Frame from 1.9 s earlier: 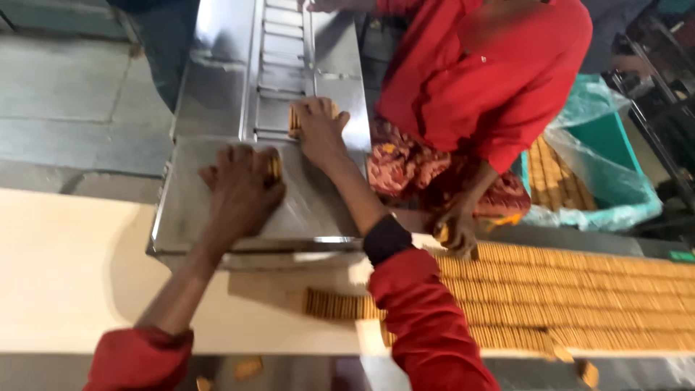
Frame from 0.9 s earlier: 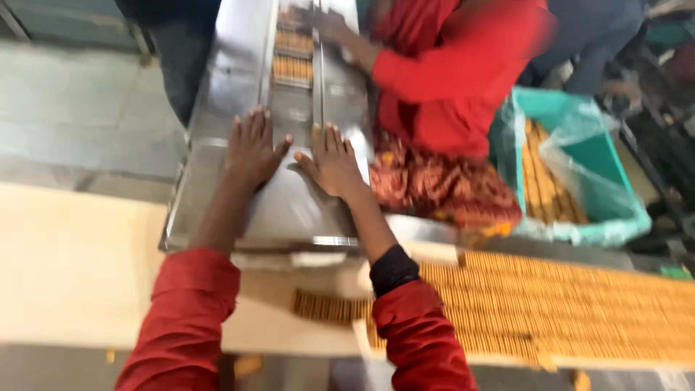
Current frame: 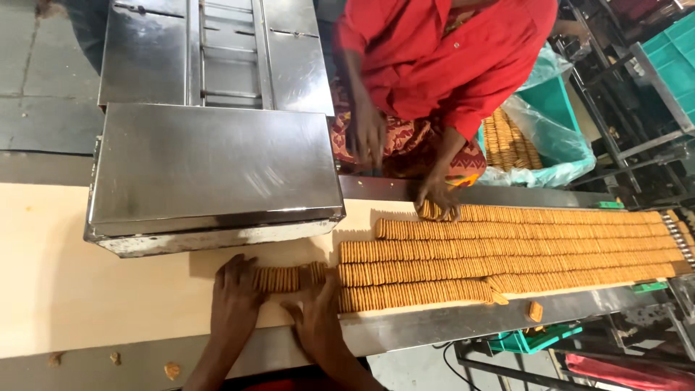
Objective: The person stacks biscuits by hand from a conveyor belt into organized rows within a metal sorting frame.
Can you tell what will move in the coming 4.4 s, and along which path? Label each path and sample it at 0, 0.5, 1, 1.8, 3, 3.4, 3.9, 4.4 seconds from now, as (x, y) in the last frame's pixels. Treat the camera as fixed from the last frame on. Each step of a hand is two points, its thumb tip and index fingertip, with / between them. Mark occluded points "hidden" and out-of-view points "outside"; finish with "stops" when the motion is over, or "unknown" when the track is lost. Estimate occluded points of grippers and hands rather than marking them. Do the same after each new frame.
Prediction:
stack of biscuits: (311, 277) (301, 266) (255, 80) (259, 22) hidden hidden hidden hidden
stack of biscuits: (268, 280) (235, 268) (210, 117) (258, 57) hidden hidden hidden hidden
stack of biscuits: (400, 295) (400, 295) hidden hidden (364, 285) (364, 289) (360, 296) (389, 243)
stack of biscuits: (358, 299) (358, 299) (358, 299) (358, 299) (330, 273) (334, 272) (326, 278) (336, 169)
left hand: (266, 295)/(257, 265) (257, 283)/(260, 250) (251, 139)/(225, 103) (233, 100)/(231, 71) (295, 323)/(286, 294) (327, 324)/(326, 291) (321, 331)/(318, 297) (306, 246)/(310, 234)
right hand: (281, 304)/(306, 269) (280, 284)/(277, 244) (241, 88)/(240, 56) (269, 119)/(283, 93) (335, 318)/(365, 295) (344, 322)/(350, 292) (348, 332)/(342, 296) (376, 267)/(371, 238)

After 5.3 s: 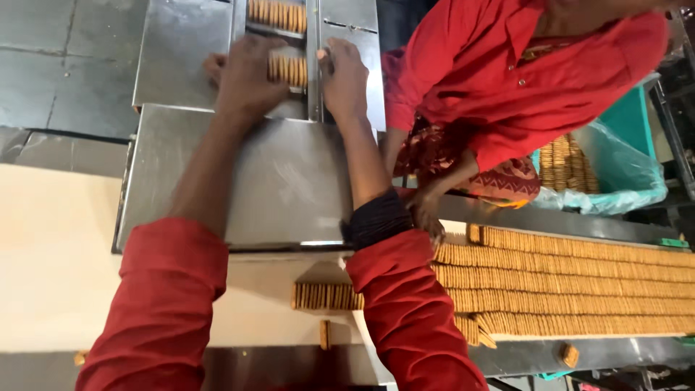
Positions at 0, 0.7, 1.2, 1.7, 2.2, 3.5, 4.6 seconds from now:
stack of biscuits: (378, 282) (378, 282) (378, 282) (317, 288) (315, 297) outside hidden
stack of biscuits: (316, 295) (316, 295) (316, 295) (265, 298) (225, 309) (195, 4) hidden
stack of biscuits: hidden (422, 316) (422, 316) (422, 316) (422, 316) hidden (355, 330)
stack of biscuits: hidden hidden (374, 314) (374, 314) hidden hidden (303, 335)
left hand: (281, 91)/(279, 51) (317, 313)/(316, 298) (264, 316)/(265, 296) (275, 316)/(267, 274) (265, 307)/(264, 276) (200, 88)/(183, 61) (288, 348)/(278, 316)
right hand: (324, 57)/(329, 40) (329, 299)/(352, 267) (308, 319)/(336, 286) (289, 308)/(301, 275) (312, 305)/(301, 274) (227, 80)/(254, 41) (334, 352)/(359, 330)

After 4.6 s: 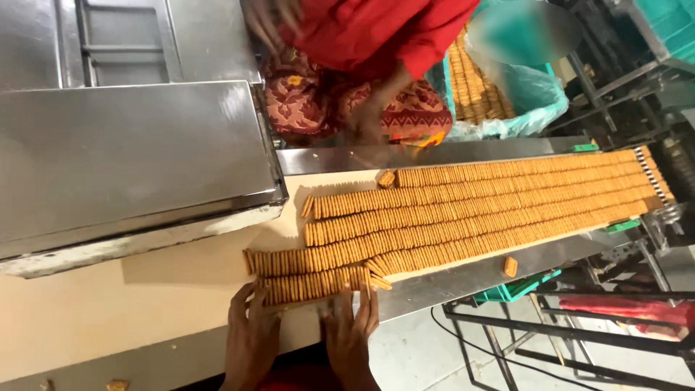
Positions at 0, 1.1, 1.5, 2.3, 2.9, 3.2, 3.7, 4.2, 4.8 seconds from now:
stack of biscuits: (338, 281) (327, 287) (329, 291) (270, 206) (89, 37) outside hidden hidden hidden
stack of biscuits: (288, 289) (277, 296) (282, 302) (62, 221) (72, 89) (116, 45) outside hidden hidden
stack of biscuits: (320, 258) (320, 258) (320, 258) (320, 258) (320, 258) (320, 258) (320, 258) (320, 258) (222, 310)
stack of biscuits: (270, 263) (270, 263) (270, 263) (270, 263) (270, 263) (270, 263) (270, 263) (270, 263) (164, 319)
left hand: (276, 318)/(262, 286) (296, 315)/(291, 285) (297, 317)/(293, 285) (150, 218)/(108, 196) (141, 111)/(120, 80) (114, 49)/(96, 16) (165, 265)/(155, 239) (196, 348)/(197, 329) (196, 329)/(183, 293)
right hand: (322, 313)/(343, 288) (315, 306)/(320, 278) (321, 309)/(321, 281) (272, 225)/(252, 190) (118, 37)/(100, 6) (184, 62)/(184, 34) (190, 267)/(189, 220) (230, 351)/(237, 314) (209, 325)/(211, 288)

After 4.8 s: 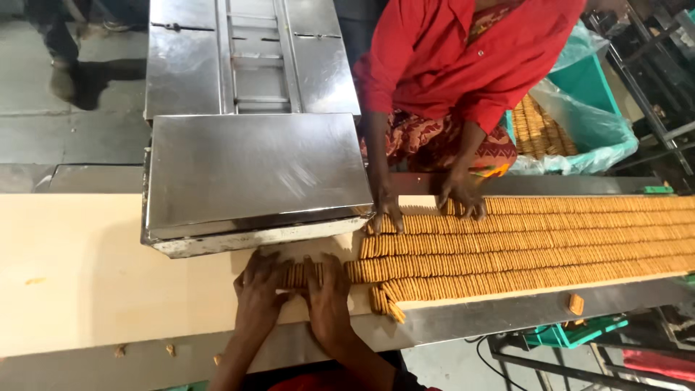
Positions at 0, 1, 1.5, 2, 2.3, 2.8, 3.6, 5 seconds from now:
stack of biscuits: (319, 274) (279, 74) (316, 37) hidden hidden hidden hidden hidden
stack of biscuits: (273, 275) (236, 95) (315, 83) (302, 14) hidden hidden hidden hidden
few loose biscuits: (387, 303) (387, 303) (387, 303) (387, 303) (337, 275) (356, 309) hidden hidden
stack of biscuits: hidden hidden hidden hidden hidden hidden (392, 316) (315, 112)
stack of biscuits: hidden hidden hidden hidden hidden (388, 296) (350, 314) (283, 150)
left hand: (288, 294)/(285, 260) (275, 118)/(253, 84) (311, 85)/(313, 59) (275, 75)/(264, 55) (297, 241)/(293, 220) (355, 324)/(356, 300) (354, 331)/(355, 301) (307, 174)/(293, 139)
right hand: (300, 292)/(308, 259) (263, 85)/(262, 56) (349, 50)/(352, 44) (304, 104)/(314, 77) (336, 268)/(334, 239) (370, 334)/(366, 318) (369, 339)/(407, 321) (305, 123)/(302, 98)

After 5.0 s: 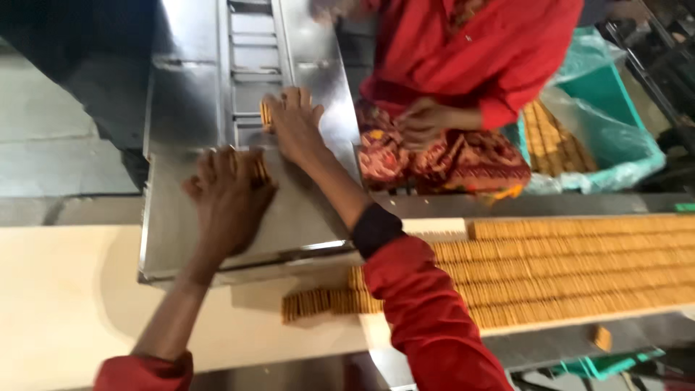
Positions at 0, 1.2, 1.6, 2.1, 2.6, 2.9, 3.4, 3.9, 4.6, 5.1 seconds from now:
stack of biscuits: (241, 167) (228, 46) hidden hidden hidden hidden hidden hidden hidden hidden
stack of biscuits: (347, 300) (347, 300) (347, 300) (317, 296) (321, 302) (320, 316) (239, 99) (157, 49) (157, 49) hidden
stack of biscuits: (304, 304) (304, 304) (259, 300) (270, 296) (274, 294) (274, 311) (196, 165) (222, 118) (187, 71) hidden
stack of biscuits: hidden hidden (428, 309) (428, 309) (428, 309) (428, 309) hidden hidden hidden (357, 334)
stack of biscuits: hidden hidden (384, 311) (384, 311) (384, 311) (384, 311) (384, 311) (384, 311) (384, 311) (308, 337)
left hand: (274, 187)/(254, 150) (265, 264)/(257, 250) (290, 317)/(281, 280) (289, 311)/(283, 282) (289, 315)/(287, 284) (289, 321)/(286, 292) (239, 179)/(215, 142) (253, 136)/(240, 104) (265, 280)/(250, 256) (317, 368)/(304, 340)
right hand: (272, 126)/(266, 98) (303, 304)/(328, 262) (299, 337)/(330, 303) (292, 322)/(316, 291) (300, 319)/(311, 287) (308, 324)/(294, 291) (243, 112)/(234, 82) (265, 85)/(264, 67) (301, 337)/(311, 294) (335, 367)/(369, 341)

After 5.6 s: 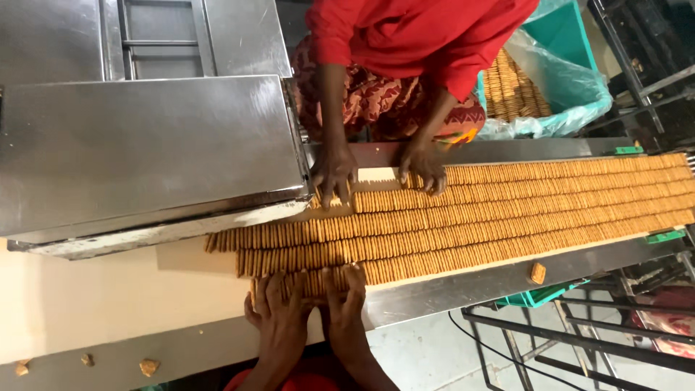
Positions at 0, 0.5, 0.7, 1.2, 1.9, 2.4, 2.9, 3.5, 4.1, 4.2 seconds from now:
stack of biscuits: (331, 281) (331, 295) (324, 284) (196, 47) outside hidden hidden hidden hidden hidden
stack of biscuits: (279, 288) (283, 299) (265, 286) (154, 108) (181, 43) outside hidden hidden hidden hidden
stack of biscuits: (312, 256) (312, 256) (312, 256) (312, 256) (312, 256) (312, 256) (272, 278) (267, 283) (169, 36) (158, 47)
stack of biscuits: (262, 262) (262, 262) (262, 262) (262, 262) (262, 262) (262, 262) (212, 293) (214, 298) (101, 132) (110, 118)
left hand: (308, 306)/(300, 276) (303, 315)/(299, 282) (278, 292)/(281, 264) (197, 125)/(165, 78) (166, 37)/outside (188, 315)/(180, 291) (230, 312)/(219, 280) (240, 309)/(234, 277) (166, 153)/(126, 111) (165, 133)/(125, 98)
right hand: (321, 301)/(330, 271) (315, 316)/(314, 282) (315, 296)/(312, 260) (190, 59)/(169, 34) (218, 48)/outside (254, 335)/(281, 285) (249, 318)/(274, 281) (255, 311)/(246, 274) (146, 54)/(132, 17) (145, 54)/(125, 14)

